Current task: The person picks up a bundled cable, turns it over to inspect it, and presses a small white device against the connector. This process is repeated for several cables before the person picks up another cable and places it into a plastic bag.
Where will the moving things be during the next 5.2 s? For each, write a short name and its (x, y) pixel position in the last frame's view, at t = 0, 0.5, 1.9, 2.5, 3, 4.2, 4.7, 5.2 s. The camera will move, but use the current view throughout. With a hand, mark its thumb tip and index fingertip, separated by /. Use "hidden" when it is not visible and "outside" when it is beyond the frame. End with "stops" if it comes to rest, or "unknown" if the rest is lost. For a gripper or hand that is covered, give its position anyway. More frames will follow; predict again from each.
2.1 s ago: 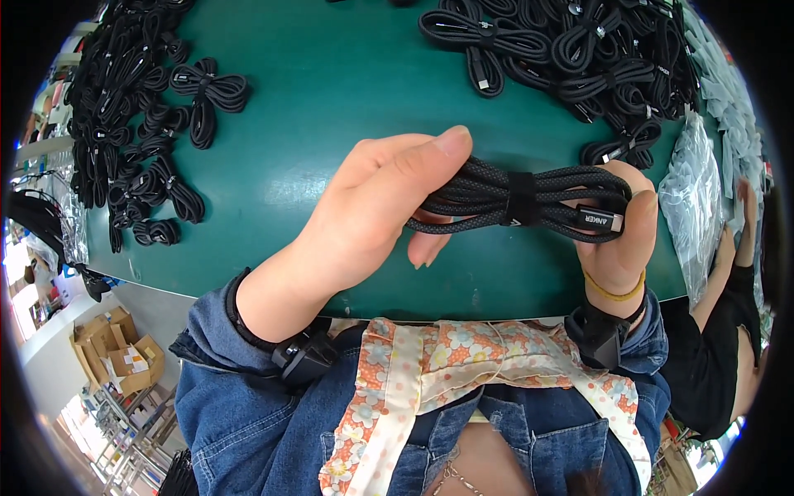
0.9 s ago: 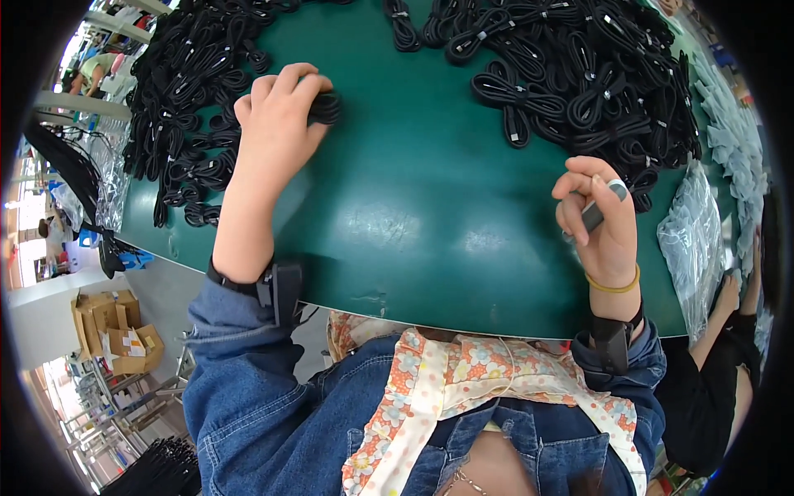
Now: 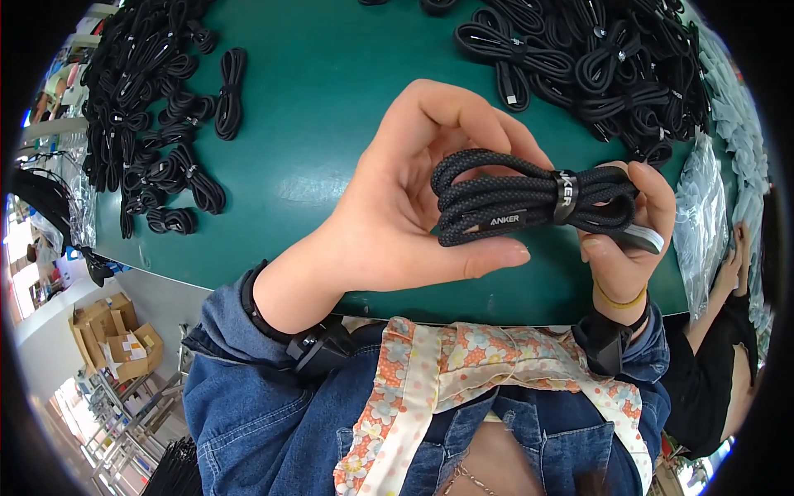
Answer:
bundled black braided cable: (540, 198) (543, 218) (536, 208) (548, 167) hidden hidden hidden hidden
bundled black braided cable: (231, 93) (231, 93) (231, 93) (231, 93) (421, 108) (529, 193) (519, 189) (519, 197)
small white and gray device: (636, 238) (644, 227) (640, 204) (652, 187) (623, 193) (630, 213) (637, 224) (633, 224)
left hand: (508, 269)/(500, 130) (513, 206)/(519, 142) (467, 129)/(518, 182) (266, 74)/(230, 61) (386, 111)/(395, 84) (486, 232)/(507, 158) (485, 224)/(501, 114) (486, 225)/(505, 143)
right hand: (584, 256)/(629, 160) (632, 247)/(593, 194) (659, 203)/(579, 221) (636, 199)/(603, 134) (603, 181)/(582, 123) (624, 195)/(597, 135) (603, 225)/(609, 137) (592, 223)/(605, 143)

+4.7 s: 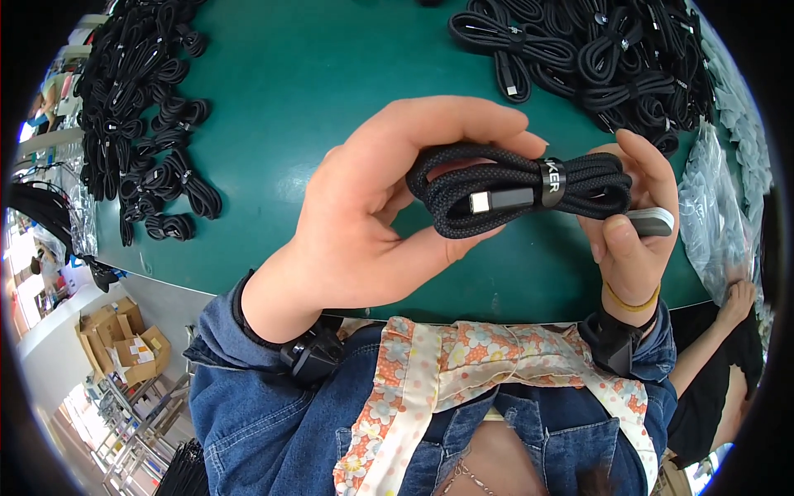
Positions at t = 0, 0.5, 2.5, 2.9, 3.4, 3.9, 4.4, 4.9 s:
bundled black braided cable: (521, 188) (522, 197) (565, 170) (553, 195) (552, 204) (542, 177) (544, 183) (522, 256)
small white and gray device: (646, 223) (642, 223) (657, 199) (652, 195) (651, 194) (651, 233) (654, 235) (599, 218)
left hand: (486, 227)/(500, 109) (487, 227)/(505, 141) (508, 220)/(509, 108) (498, 277)/(525, 170) (492, 293)/(528, 201) (509, 224)/(497, 125) (489, 227)/(492, 176) (453, 126)/(446, 74)
right hand: (611, 225)/(616, 130) (599, 222)/(612, 136) (638, 178)/(581, 163) (645, 178)/(584, 171) (647, 175)/(579, 166) (603, 225)/(623, 146) (602, 223)/(634, 139) (550, 259)/(550, 198)

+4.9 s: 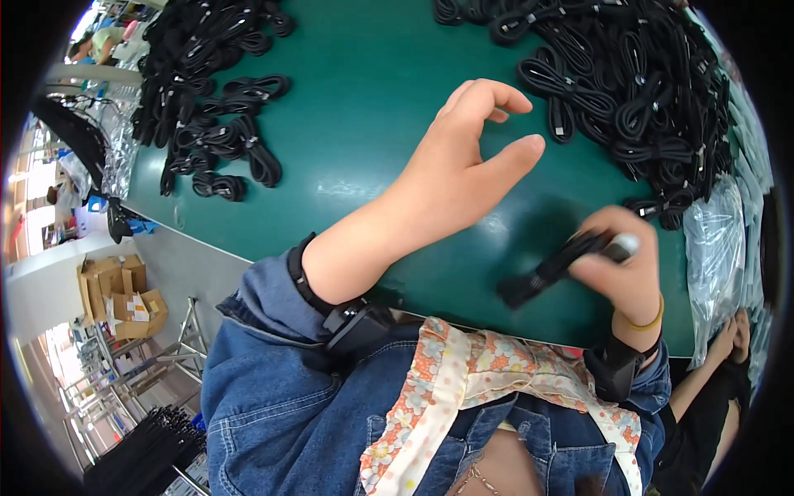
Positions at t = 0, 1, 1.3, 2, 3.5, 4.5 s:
bundled black braided cable: (256, 89) (547, 171) (553, 198) (548, 196) (564, 220) hidden
small white and gray device: (620, 247) (642, 238) (653, 251) (647, 250) (651, 230) (635, 225)
left hand: (520, 150)/(521, 108) (555, 220)/(575, 135) (562, 249)/(576, 155) (563, 240)/(571, 139) (547, 161)/(538, 101) (230, 117)/(230, 82)
right hand: (577, 275)/(582, 227) (631, 242)/(626, 166) (617, 258)/(639, 175) (607, 257)/(632, 180) (629, 218)/(600, 209) (639, 195)/(616, 163)

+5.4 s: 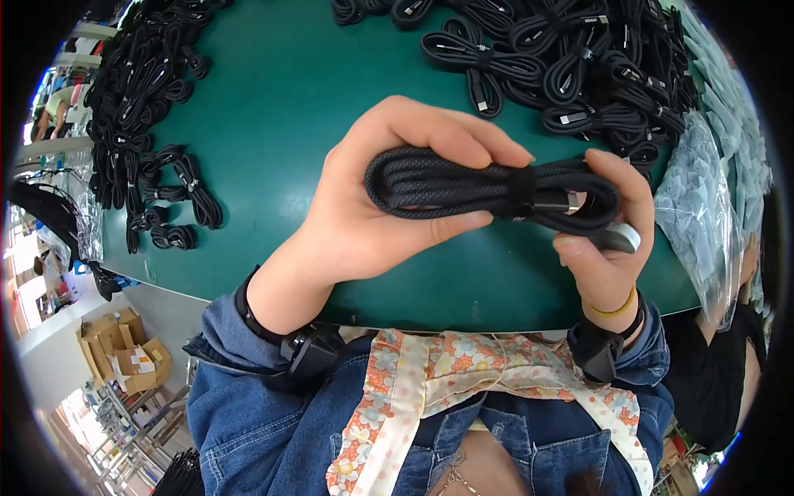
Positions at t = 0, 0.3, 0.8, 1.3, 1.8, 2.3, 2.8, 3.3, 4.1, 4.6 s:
bundled black braided cable: (494, 190) (505, 180) (521, 157) hidden hidden hidden hidden hidden hidden hidden
bundled black braided cable: (174, 237) (174, 237) (174, 237) (176, 225) (179, 214) (182, 203) (208, 228) (254, 205) (431, 142) (429, 152)
small white and gray device: (617, 238) (572, 223) (573, 156) (603, 213) (581, 229) (605, 237) (585, 225) (467, 168) (495, 156) (488, 172)
left hand: (476, 234)/(469, 155) (455, 216)/(418, 134) (392, 117)/(411, 109) (246, 213)/(206, 166) (217, 206)/(186, 174) (179, 230)/(166, 200) (200, 224)/(191, 216) (234, 233)/(212, 218) (382, 148)/(375, 97) (381, 158)/(371, 97)
right hand: (552, 255)/(592, 149) (517, 237)/(527, 167) (548, 149)/(531, 153) (594, 190)/(577, 199) (573, 215)/(558, 230) (594, 222)/(577, 237) (565, 231)/(549, 239) (446, 172)/(439, 176) (467, 195)/(470, 146) (469, 203)/(464, 140)

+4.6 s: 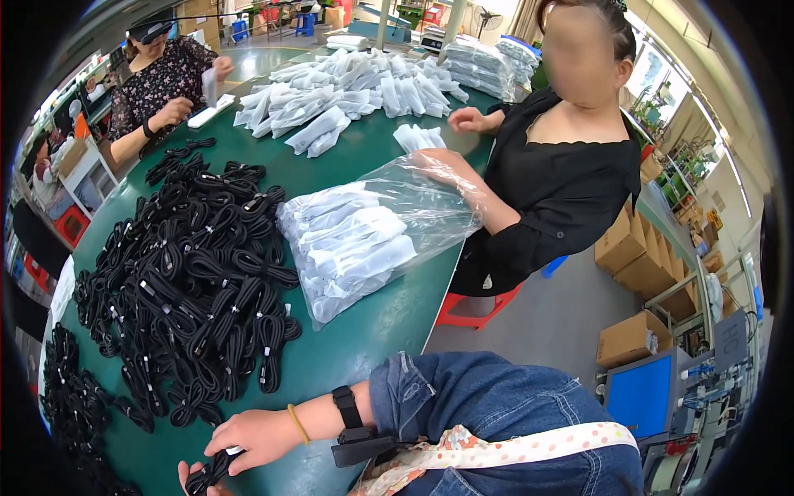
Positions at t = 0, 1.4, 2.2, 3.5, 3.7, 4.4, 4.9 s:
bundled black braided cable: (211, 471) (207, 492) (204, 489) (210, 483) (204, 486) hidden hidden
small white and gray device: (233, 451) (255, 453) (241, 443) (235, 430) (241, 439) (218, 342) (258, 274)
left hand: (210, 484)/(188, 462) (217, 480)/(210, 484) (225, 485)/(195, 469) (219, 484)/(204, 463) (212, 482)/(204, 464) (221, 459)/(214, 457) (358, 416)/(332, 392)
right hand: (241, 470)/(214, 453) (254, 475)/(236, 465) (243, 460)/(218, 431) (222, 423)/(249, 442) (222, 430)/(240, 441) (184, 291)/(180, 310) (264, 224)/(258, 230)

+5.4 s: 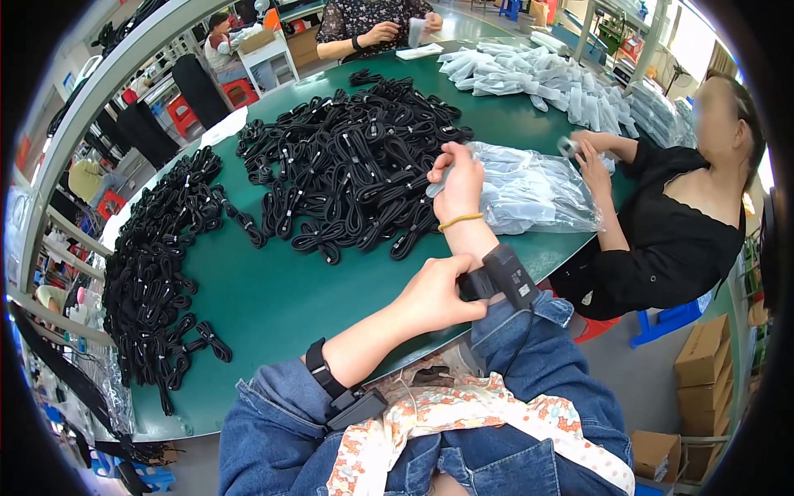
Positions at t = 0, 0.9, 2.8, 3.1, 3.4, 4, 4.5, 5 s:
bundled black braided cable: (213, 341) (213, 341) (220, 338) (282, 317) (307, 279) (305, 286) (295, 285) (298, 289)
small white and gray device: (442, 181) (470, 204) (341, 276) (343, 271) (349, 248) (347, 249) (347, 248) (348, 271)
left hand: (483, 304)/(471, 286) (368, 280)/(359, 253) (234, 352)/(212, 343) (280, 336)/(272, 319) (306, 299)/(284, 272) (313, 312)/(282, 279) (262, 287)/(288, 296) (247, 279)/(294, 304)
right hand: (451, 146)/(446, 151) (446, 206)/(447, 200) (331, 281)/(327, 271) (330, 279)/(322, 269) (333, 252)/(322, 245) (334, 237)/(330, 248) (340, 238)/(332, 253) (337, 241)/(333, 259)

